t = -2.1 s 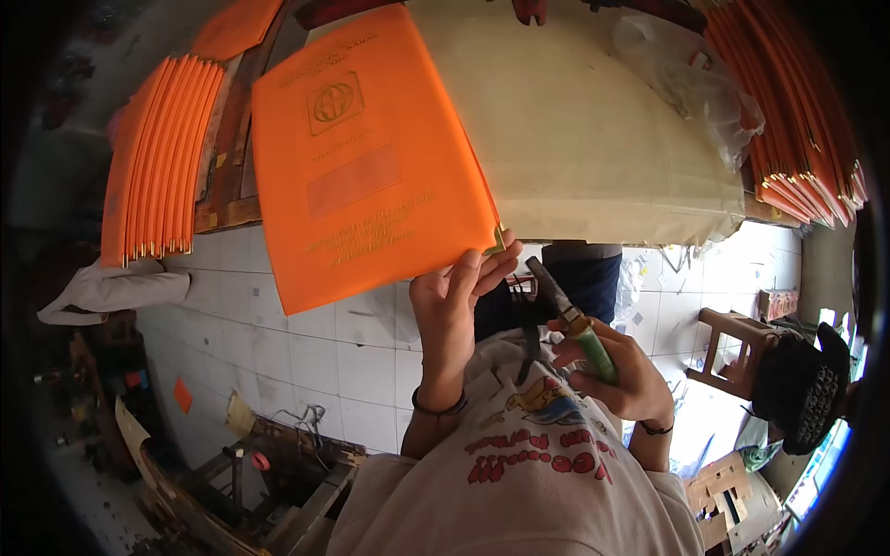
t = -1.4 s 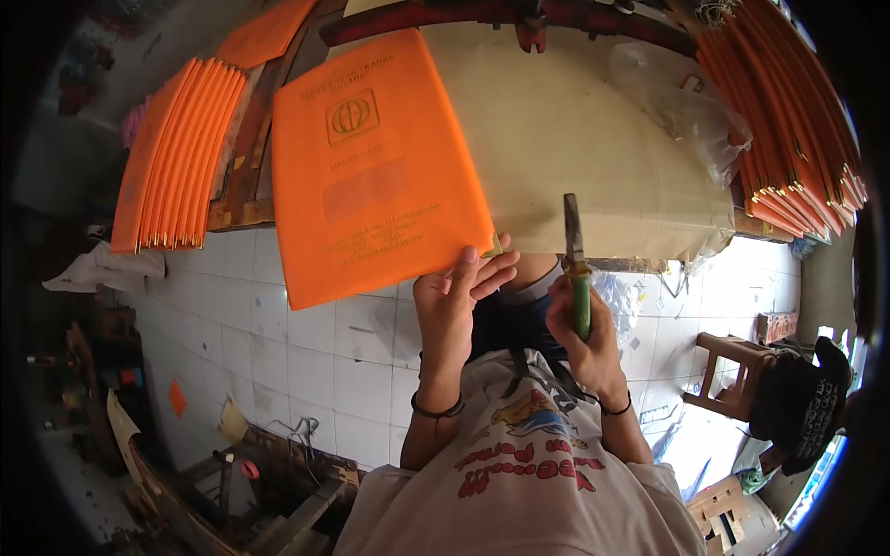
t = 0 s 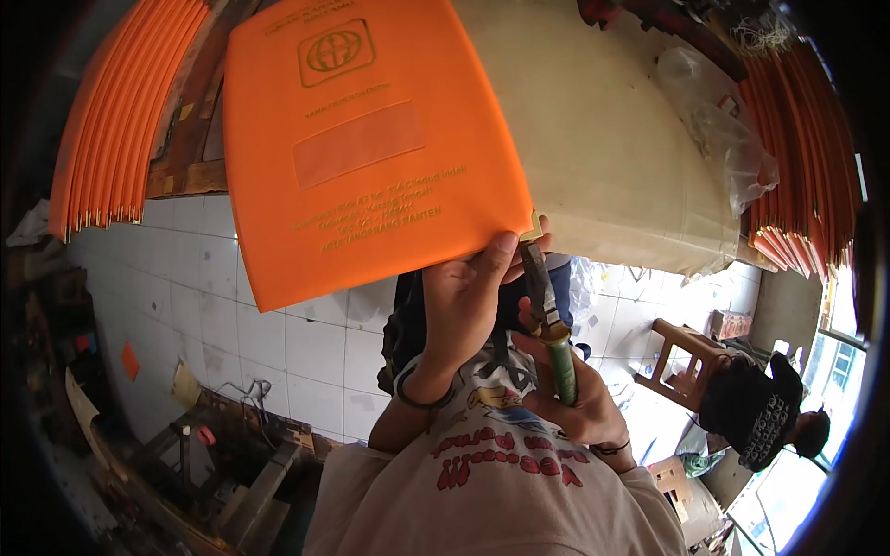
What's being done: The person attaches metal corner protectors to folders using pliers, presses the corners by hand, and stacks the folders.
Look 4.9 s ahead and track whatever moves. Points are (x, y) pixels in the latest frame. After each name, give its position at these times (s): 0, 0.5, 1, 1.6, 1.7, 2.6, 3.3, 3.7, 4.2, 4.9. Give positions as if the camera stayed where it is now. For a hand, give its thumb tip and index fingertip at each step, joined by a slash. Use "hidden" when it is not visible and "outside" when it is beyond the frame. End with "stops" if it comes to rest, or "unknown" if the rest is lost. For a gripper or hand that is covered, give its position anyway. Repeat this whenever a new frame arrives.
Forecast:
orange folder with gold print: (362, 132) (355, 135) (361, 135) (368, 139) (371, 138) (357, 141) (367, 133) (364, 124) (358, 114) (358, 125)
green-handled pliers: (552, 328) (558, 321) (558, 320) (554, 323) (556, 325) (552, 322) (581, 327) (592, 103) (534, 46) (555, 46)
left hand: (504, 229)/(524, 216) (506, 233)/(522, 214) (510, 235)/(526, 216) (511, 238)/(523, 216) (527, 254)/(520, 214) (550, 285)/(532, 224) (499, 246)/(520, 225) (523, 358)/(543, 304) (347, 36)/(330, 17) outside
right hand: (525, 400)/(515, 338) (528, 392)/(517, 330) (544, 380)/(527, 342) (529, 376)/(534, 344) (530, 377)/(535, 349) (519, 381)/(532, 324) (580, 385)/(563, 359) (615, 147)/(608, 110) (559, 88)/(567, 63) (582, 86)/(593, 59)

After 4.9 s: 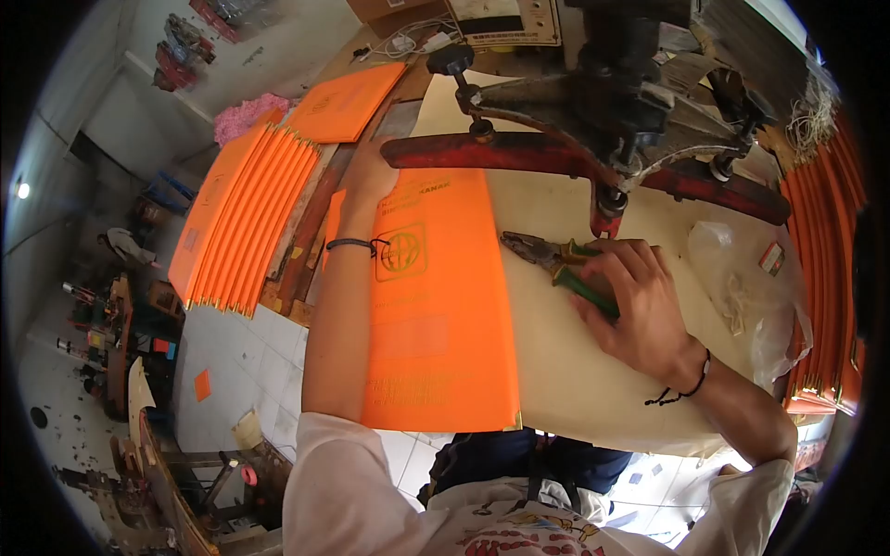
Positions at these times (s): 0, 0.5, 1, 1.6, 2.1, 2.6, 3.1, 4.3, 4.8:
orange folder with gold print: (431, 295) (433, 298) (433, 297) (406, 312) (404, 316) (406, 314) (390, 311) (376, 313) (373, 321)
gold metal corner protector: (519, 423) (519, 423) (519, 423) (519, 423) (517, 421) (490, 429) (438, 428) (394, 447) (400, 439)
left hand: (406, 144)/(394, 140) (408, 144)/(396, 139) (410, 144)/(393, 137) (434, 308)/(430, 268) (510, 436)/(513, 407) (480, 443)/(492, 417) (427, 441)/(391, 431) (407, 446)/(343, 417) (417, 439)/(350, 407)

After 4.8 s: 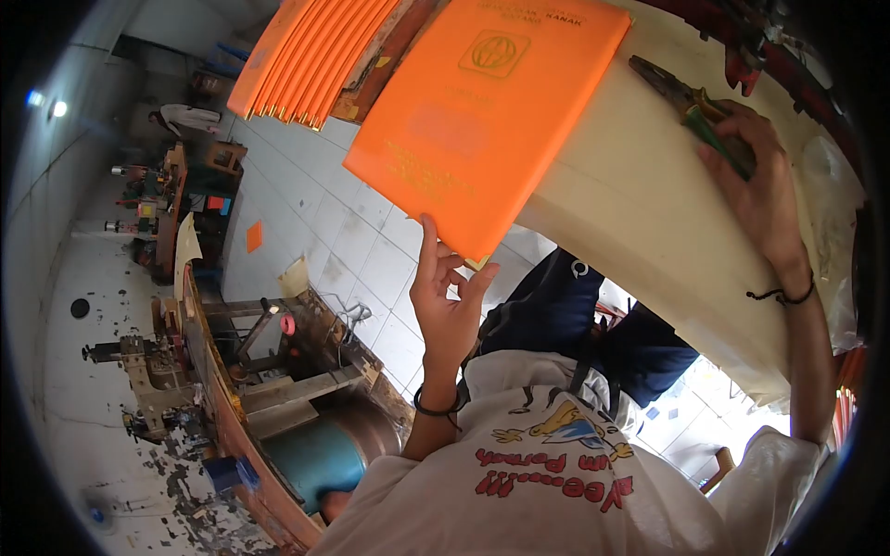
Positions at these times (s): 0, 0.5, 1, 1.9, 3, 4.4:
left hand: (496, 267)/(424, 214) (480, 269)/(432, 233) (471, 267)/(464, 242) (471, 262)/(469, 240) (461, 255)/(497, 267) (463, 246)/(501, 247)

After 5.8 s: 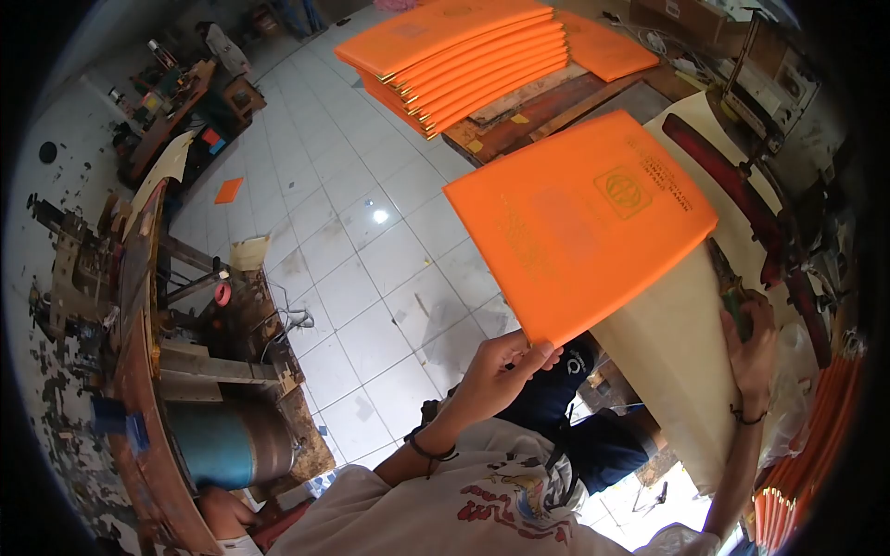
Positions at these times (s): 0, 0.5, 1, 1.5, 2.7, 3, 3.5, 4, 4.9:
orange folder with gold print: (581, 220) (584, 223) (586, 213) (572, 206) (571, 202) (566, 197) (564, 200) stops
green-handled pliers: (730, 289) (732, 292) (733, 290) (664, 366) (543, 388) (542, 380) (542, 383) (549, 385) (542, 391)
gold metal corner protector: (540, 349) (544, 350) (532, 328) (537, 331) (517, 313) (516, 312) (518, 314) stops
left hand: (548, 346)/(557, 349) (542, 352)/(555, 339) (533, 332)/(541, 317) (534, 326)/(549, 326) (508, 315)/(531, 309) (509, 316)/(532, 312) (510, 319)/(531, 313) (510, 321)/(526, 312) (511, 320)/(526, 305)
right hand: (731, 317)/(743, 314) (732, 318)/(745, 319) (736, 314)/(748, 315) (653, 425)/(641, 403) (531, 440)/(555, 374) (532, 431)/(555, 367) (525, 438)/(550, 370) (529, 436)/(540, 384) (530, 435)/(562, 370)

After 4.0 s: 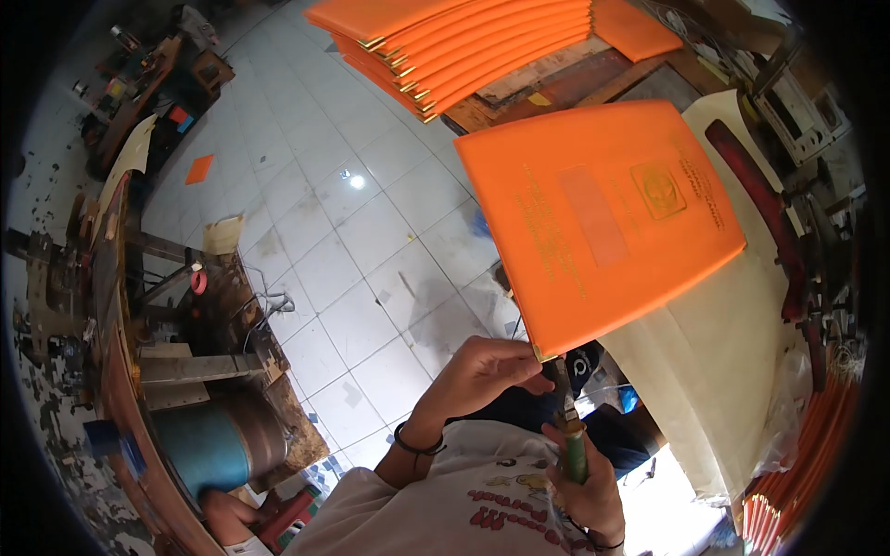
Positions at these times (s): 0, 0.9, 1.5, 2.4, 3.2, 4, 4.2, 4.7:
orange folder with gold print: (605, 218) (599, 221) (595, 220) (593, 220) (587, 228) stops
right hand: (550, 475)/(561, 419) (551, 474)/(584, 406) (560, 479)/(543, 438) (568, 468)/(558, 429) (550, 446)/(554, 437) (569, 458)/(564, 433) (557, 451)/(561, 434) (566, 447)/(571, 434)

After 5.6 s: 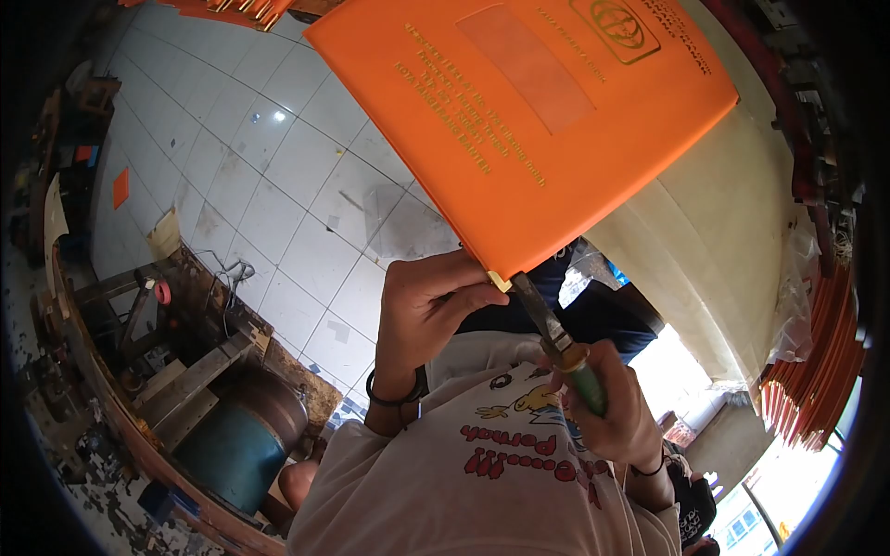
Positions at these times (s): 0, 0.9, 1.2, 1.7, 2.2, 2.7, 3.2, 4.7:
orange folder with gold print: (528, 86) (529, 85) (555, 81) (572, 65) (645, 123) (728, 207) (736, 215) (688, 184)
green-handled pliers: (569, 356) (559, 336) (558, 344) (613, 370) (670, 367) (688, 387) (687, 399) (676, 384)
gold metal corner protector: (501, 282) (494, 270) (492, 273) (479, 268) (597, 332) (733, 324) (738, 325) (710, 313)
left hand: (493, 291)/(499, 266) (500, 287)/(500, 259) (499, 284)/(500, 244) (426, 204)/(437, 213) (588, 292)/(573, 276) (703, 342)/(703, 311) (712, 310)/(727, 302) (713, 307)/(713, 294)
right hand: (581, 395)/(562, 370) (551, 367)/(552, 355) (559, 402)/(552, 363) (600, 419)/(597, 381) (644, 408)/(646, 388) (658, 420)/(663, 417) (657, 432)/(663, 423) (657, 403)/(665, 385)

